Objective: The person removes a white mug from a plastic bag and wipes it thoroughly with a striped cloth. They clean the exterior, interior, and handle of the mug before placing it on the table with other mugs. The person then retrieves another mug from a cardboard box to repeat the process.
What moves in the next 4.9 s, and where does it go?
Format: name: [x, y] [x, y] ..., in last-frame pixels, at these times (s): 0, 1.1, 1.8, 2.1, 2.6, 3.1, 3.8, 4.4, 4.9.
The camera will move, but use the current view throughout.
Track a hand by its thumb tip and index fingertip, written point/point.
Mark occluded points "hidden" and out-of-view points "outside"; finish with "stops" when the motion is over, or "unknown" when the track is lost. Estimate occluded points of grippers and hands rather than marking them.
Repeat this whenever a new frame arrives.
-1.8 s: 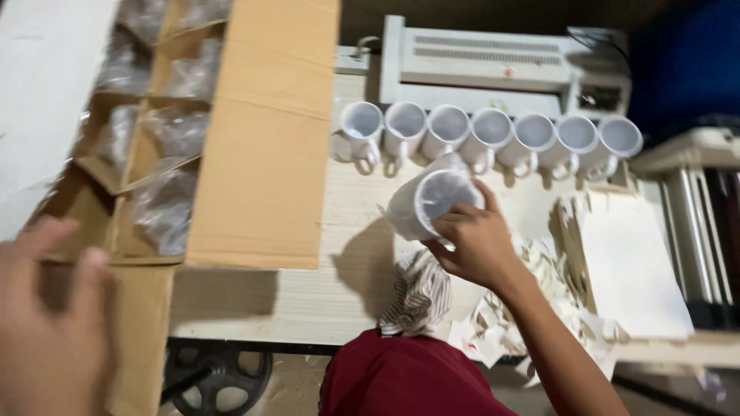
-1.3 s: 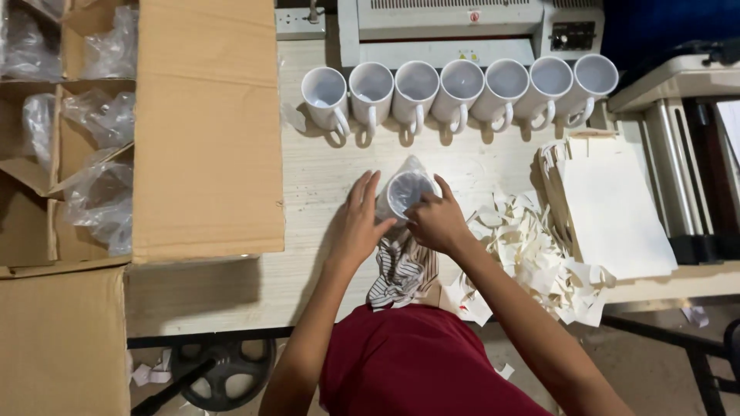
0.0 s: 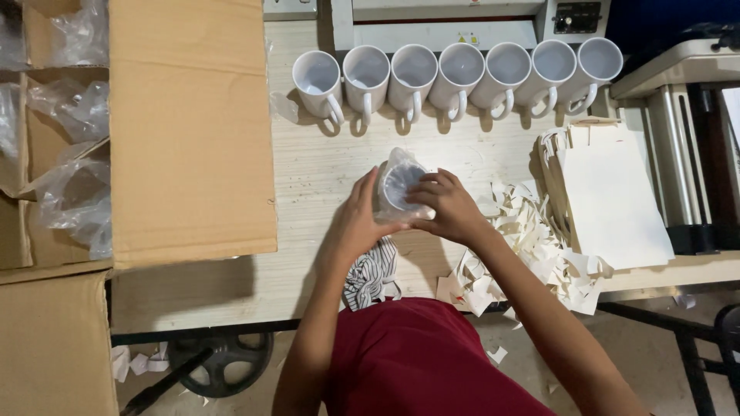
clear plastic bag: [399, 183] [403, 171] [404, 171] [404, 168] [404, 173] stops
left hand: [407, 228]/[369, 170] [411, 217]/[383, 161] [409, 216]/[388, 156] [408, 214]/[386, 154] [410, 210]/[390, 146] [408, 216]/[382, 143] [409, 211]/[389, 153] [414, 188]/[394, 140] [415, 201]/[395, 151]
right hand: [415, 225]/[411, 204] [418, 210]/[428, 162] [421, 206]/[424, 158] [423, 204]/[426, 155] [420, 195]/[413, 153] [424, 207]/[424, 147] [422, 197]/[422, 158] [422, 190]/[420, 142] [422, 210]/[419, 154]

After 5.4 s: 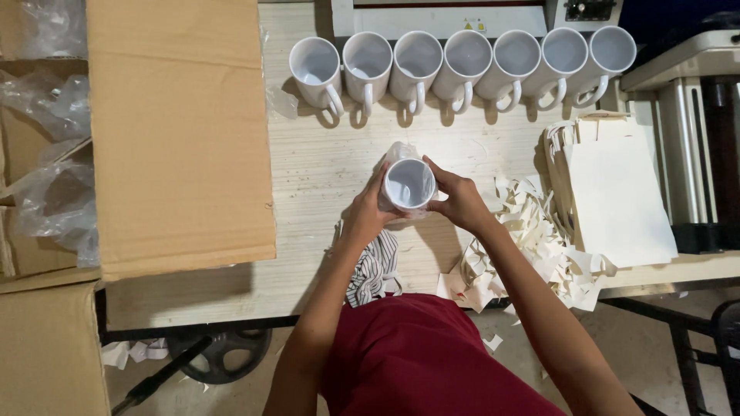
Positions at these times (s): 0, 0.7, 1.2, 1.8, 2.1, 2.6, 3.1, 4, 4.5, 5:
clear plastic bag: [404, 171] [405, 171] [405, 174] [402, 176] [403, 174] [398, 173] [407, 197] [399, 205] [399, 205] [401, 196]
left hand: [409, 217]/[384, 160] [428, 223]/[368, 145] [418, 216]/[379, 155] [418, 227]/[366, 159] [413, 224]/[366, 153] [410, 219]/[382, 162] [416, 212]/[393, 151] [415, 213]/[388, 134] [393, 151]/[392, 137] [388, 173]/[373, 144]
right hand: [422, 209]/[424, 155] [428, 209]/[421, 144] [425, 209]/[419, 156] [424, 212]/[425, 160] [422, 216]/[432, 142] [418, 216]/[420, 165] [414, 192]/[413, 143] [402, 153]/[404, 141] [426, 131]/[397, 138] [439, 154]/[426, 141]

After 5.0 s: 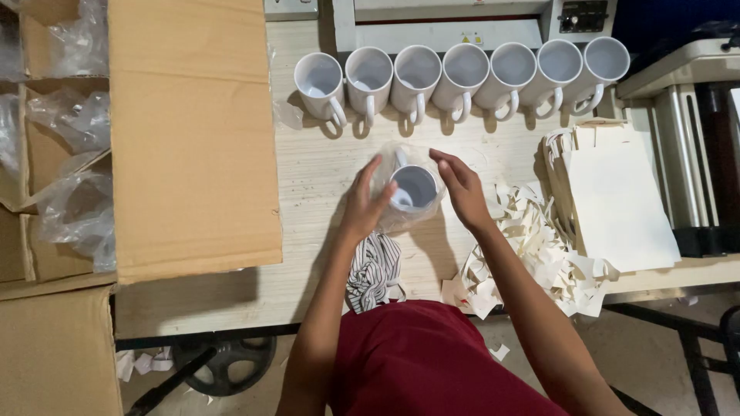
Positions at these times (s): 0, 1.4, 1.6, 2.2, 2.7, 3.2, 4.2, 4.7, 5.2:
white ceramic mug: [412, 191] [407, 191] [405, 192] [409, 186] [409, 194] [410, 189] [411, 188] [415, 186] [428, 184]
clear plastic bag: [406, 205] [398, 212] [393, 213] [395, 197] [391, 175] [388, 179] [389, 179] [393, 168] [389, 195]
left hand: [393, 182]/[378, 156] [379, 158]/[391, 149] [372, 150]/[392, 148] [385, 192]/[377, 164] [399, 220]/[384, 179] [398, 217]/[376, 168] [411, 223]/[371, 160] [403, 219]/[389, 175] [384, 208]/[375, 192]
right hand: [441, 164]/[429, 153] [428, 142]/[401, 144] [427, 135]/[398, 145] [451, 155]/[431, 153] [425, 208]/[427, 176] [417, 219]/[420, 171] [413, 220]/[429, 158] [404, 213]/[425, 162] [415, 213]/[441, 160]

